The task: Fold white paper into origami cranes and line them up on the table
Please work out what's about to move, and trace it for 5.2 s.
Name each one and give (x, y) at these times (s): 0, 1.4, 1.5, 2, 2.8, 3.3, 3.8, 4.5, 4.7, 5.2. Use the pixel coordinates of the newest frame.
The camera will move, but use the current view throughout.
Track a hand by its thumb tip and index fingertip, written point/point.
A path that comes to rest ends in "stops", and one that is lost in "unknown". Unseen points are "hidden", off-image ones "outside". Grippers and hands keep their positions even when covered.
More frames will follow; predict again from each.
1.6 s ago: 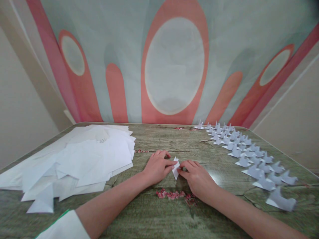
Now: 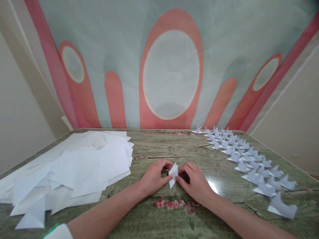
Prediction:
white origami crane: (173, 174) (176, 169) (176, 168) (174, 172) (179, 174) (177, 175) (176, 173) (176, 173) stops
left hand: (172, 178)/(173, 168) (177, 174)/(171, 166) (176, 172)/(171, 166) (176, 173)/(173, 164) (176, 180)/(177, 168) (175, 183)/(176, 184) (176, 179)/(176, 183) (174, 177)/(174, 178) (175, 177)/(174, 176) (179, 195)/(181, 175)
right hand: (179, 177)/(181, 176) (179, 174)/(181, 179) (180, 173)/(182, 178) (180, 178)/(182, 182) (184, 177)/(182, 178) (183, 181)/(180, 184) (182, 179)/(182, 183) (181, 177)/(183, 180) stops

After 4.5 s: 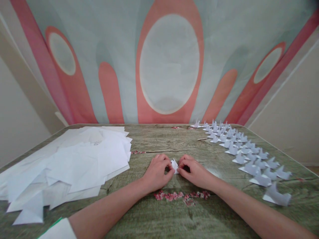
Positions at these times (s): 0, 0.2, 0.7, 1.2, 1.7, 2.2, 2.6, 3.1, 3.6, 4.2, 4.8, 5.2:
left hand: (173, 170)/(172, 171) (173, 170)/(172, 169) (177, 187)/(180, 168) (177, 192)/(177, 170) (178, 191)/(177, 171) (179, 191)/(178, 170) (180, 190)/(178, 170) (178, 190)/(176, 171) (179, 191)/(176, 171) (176, 182)/(176, 172) (175, 180)/(177, 175) (169, 175)/(169, 166)
right hand: (180, 170)/(181, 173) (180, 170)/(181, 172) (179, 169)/(180, 172) (180, 169)/(181, 172) (180, 170)/(181, 172) (180, 169)/(181, 169) (189, 180)/(177, 172) (186, 178)/(178, 174) (187, 178)/(179, 173) (182, 172)/(175, 168) (183, 166)/(179, 163) (177, 173)/(179, 168)

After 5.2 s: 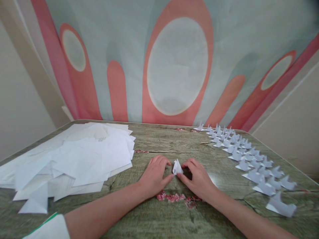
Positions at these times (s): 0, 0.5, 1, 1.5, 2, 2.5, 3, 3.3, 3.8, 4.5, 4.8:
white origami crane: (177, 168) (177, 170) (177, 176) (176, 176) (178, 173) (178, 175) (179, 173) (178, 173) (177, 171) (178, 172) (178, 168)
left hand: (172, 176)/(172, 167) (173, 176)/(174, 172) (174, 179)/(175, 176) (173, 177)/(173, 178) (181, 173)/(178, 174) (181, 175)/(179, 178) (181, 173)/(178, 176) (181, 172)/(177, 176) (179, 170)/(176, 174) (179, 170)/(175, 174) (176, 168)/(175, 170)
right hand: (180, 174)/(182, 170) (182, 169)/(182, 173) (179, 177)/(179, 179) (180, 176)/(178, 176) (183, 171)/(181, 173) (183, 173)/(181, 175) (184, 169)/(183, 173) (185, 168)/(185, 172) (183, 170)/(183, 172) (182, 171)/(186, 176) (183, 168)/(185, 172)

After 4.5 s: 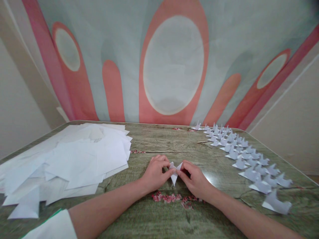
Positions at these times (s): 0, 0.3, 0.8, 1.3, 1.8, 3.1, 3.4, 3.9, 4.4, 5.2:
white origami crane: (174, 172) (175, 168) (176, 169) (176, 169) (175, 168) (176, 168) (176, 166) (178, 160) (193, 131) (198, 128)
left hand: (175, 170)/(171, 174) (173, 168)/(171, 171) (172, 170)/(172, 173) (172, 172)/(171, 170) (169, 172)/(170, 168) (167, 173)/(173, 168) (163, 169)/(171, 164) (163, 168)/(171, 163) (165, 168)/(170, 164) (165, 170)/(171, 167)
right hand: (179, 171)/(182, 176) (179, 168)/(181, 172) (180, 167)/(179, 169) (180, 169)/(177, 163) (187, 173)/(186, 174) (176, 175)/(180, 174) (173, 170)/(180, 171) (182, 165)/(183, 166) (194, 134)/(195, 136) (199, 132)/(202, 131)

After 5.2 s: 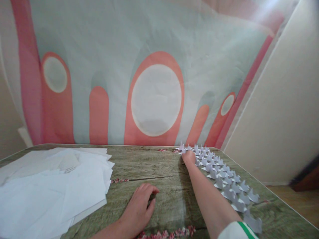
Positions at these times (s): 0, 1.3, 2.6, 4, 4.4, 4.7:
white square paper sheet: hidden hidden (78, 197) (157, 214) (158, 224) (158, 227)
left hand: (152, 202)/(158, 197) (148, 202)/(155, 193) (93, 202)/(96, 199) (149, 227)/(150, 234) (147, 232)/(155, 218) outside/(157, 221)
right hand: (184, 153)/(187, 153) (168, 214)/(162, 207) (166, 217)/(163, 216) (166, 224)/(167, 233) (166, 221)/(170, 236) (166, 220)/(166, 231)

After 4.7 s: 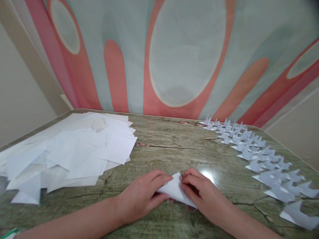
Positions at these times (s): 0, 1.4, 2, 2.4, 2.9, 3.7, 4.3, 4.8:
white square paper sheet: (175, 189) (179, 175) (178, 175) (177, 168) stops
left hand: (167, 198)/(174, 184) (171, 181)/(178, 173) (171, 182)/(177, 175) (167, 179)/(175, 173) (168, 177)/(175, 173) (168, 177)/(174, 174) (168, 177)/(175, 173) (172, 185)/(178, 173)
right hand: (183, 185)/(183, 193) (187, 170)/(187, 170) (189, 187)/(179, 176) (191, 175)/(179, 167) (187, 178)/(180, 168) stops

